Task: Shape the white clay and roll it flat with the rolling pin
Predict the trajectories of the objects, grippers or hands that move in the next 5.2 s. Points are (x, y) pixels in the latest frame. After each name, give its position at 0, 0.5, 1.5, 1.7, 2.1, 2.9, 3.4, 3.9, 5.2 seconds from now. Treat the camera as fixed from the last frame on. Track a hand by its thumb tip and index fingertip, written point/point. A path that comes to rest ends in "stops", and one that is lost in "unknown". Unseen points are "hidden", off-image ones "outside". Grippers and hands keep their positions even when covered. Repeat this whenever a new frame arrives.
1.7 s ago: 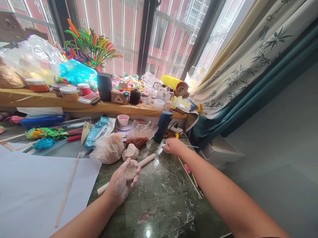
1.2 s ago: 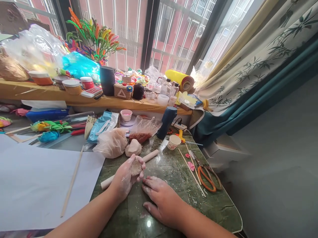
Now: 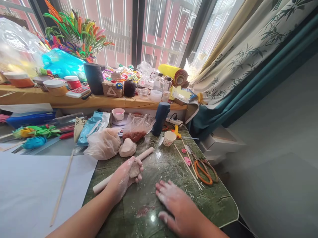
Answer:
left hand: (138, 156)/(141, 165) (139, 156)/(141, 165) (135, 156)/(139, 163) (135, 155)/(139, 163) (135, 155)/(140, 163) (137, 155)/(141, 165) (139, 155)/(142, 165) (135, 154)/(140, 165) (134, 155)/(131, 176)
right hand: (159, 219)/(153, 193) (164, 140)/(166, 141) (146, 195)/(150, 196) (151, 187)/(152, 169) (150, 199)/(155, 168) (136, 224)/(135, 183) (139, 236)/(138, 197) (132, 203)/(139, 167) (168, 176)/(164, 161)

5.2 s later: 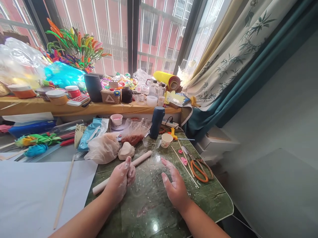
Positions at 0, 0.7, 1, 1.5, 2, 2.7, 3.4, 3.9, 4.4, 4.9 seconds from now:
small lump of white clay: hidden (134, 172) (132, 172) (138, 173) (135, 174) (151, 176) (165, 178) (164, 174) (162, 174) (160, 185)
left hand: (132, 156)/(131, 177) (134, 160)/(136, 174) (133, 161)/(136, 172) (135, 166)/(149, 161) (133, 159)/(149, 159) (129, 160)/(142, 164) (130, 161)/(141, 164) (130, 160)/(139, 164) (135, 163)/(139, 168) (136, 161)/(138, 168)
right hand: (165, 175)/(162, 161) (141, 201)/(146, 170) (137, 216)/(135, 184) (130, 197)/(134, 199) (142, 186)/(141, 169) unknown

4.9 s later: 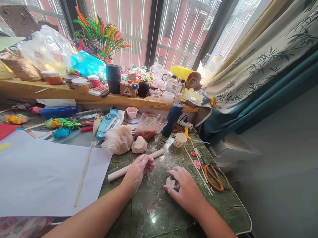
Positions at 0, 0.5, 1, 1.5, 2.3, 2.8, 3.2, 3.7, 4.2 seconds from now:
small lump of white clay: (172, 183) (173, 172) (161, 172) (149, 173) (150, 178) (167, 168) (173, 165) (164, 173) (159, 175)
left hand: (151, 156)/(152, 163) (144, 155)/(147, 162) (133, 153)/(138, 160) (141, 154)/(143, 163) (145, 156)/(146, 163) (152, 158)/(152, 165) stops
right hand: (167, 188)/(167, 173) (171, 177)/(170, 168) (147, 175)/(148, 178) (150, 180)/(146, 170) (152, 184)/(146, 172) (172, 162)/(165, 161) (171, 171)/(170, 163) (166, 182)/(160, 168) (162, 178)/(156, 170)

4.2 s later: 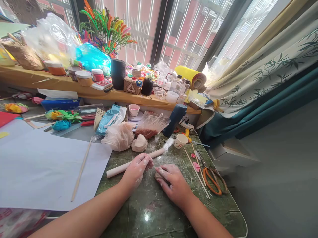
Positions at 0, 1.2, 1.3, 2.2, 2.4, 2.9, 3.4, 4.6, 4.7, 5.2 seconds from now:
small lump of white clay: (159, 175) (162, 184) (169, 171) (171, 174) (160, 192) (169, 194) (165, 179) (165, 171) stops
right hand: (161, 178)/(156, 169) (164, 186)/(158, 178) (166, 176)/(162, 168) (170, 179)/(170, 178) (163, 191)/(163, 188) (170, 195)/(168, 190) (166, 186)/(163, 178) (166, 175)/(163, 167) stops

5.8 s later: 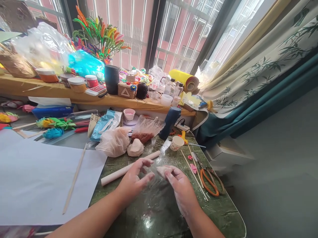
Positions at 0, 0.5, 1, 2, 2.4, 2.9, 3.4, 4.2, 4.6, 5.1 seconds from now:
small lump of white clay: (164, 171) (158, 173) (153, 178) (156, 179) (166, 164) (156, 180) (155, 180) (158, 180) (158, 178) (161, 176)
left hand: (153, 175)/(152, 168) (154, 181)/(155, 172) (148, 176)/(151, 168) (147, 166)/(148, 166) (148, 168)/(148, 168) (148, 167)/(148, 167) (152, 171)/(151, 177) (152, 171)/(151, 177) (152, 172)/(151, 177) (150, 169)/(150, 173)
right hand: (165, 171)/(161, 167) (162, 176)/(160, 167) (155, 185)/(153, 172) (161, 186)/(158, 173) (171, 170)/(168, 162) (162, 188)/(159, 177) (157, 186)/(153, 181) (162, 182)/(158, 175) (160, 182)/(157, 175) (170, 181)/(169, 171)

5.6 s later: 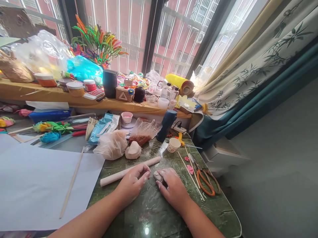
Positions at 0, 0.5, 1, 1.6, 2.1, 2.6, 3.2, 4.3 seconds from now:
small lump of white clay: (158, 176) (153, 179) (157, 179) (156, 181) (168, 166) (157, 178) (157, 178) (159, 172)
left hand: (150, 173)/(149, 178) (154, 183)/(153, 174) (152, 178)/(151, 173) (146, 166)/(146, 168) (146, 166)/(146, 169) (146, 167)/(146, 170) (148, 169)/(148, 174) (147, 168)/(147, 173)
right hand: (160, 182)/(157, 173) (159, 177)/(155, 175) (157, 186)/(155, 175) (163, 189)/(161, 177) (167, 172)/(166, 163) (159, 185)/(157, 174) (155, 184)/(153, 174) (161, 176)/(158, 168)

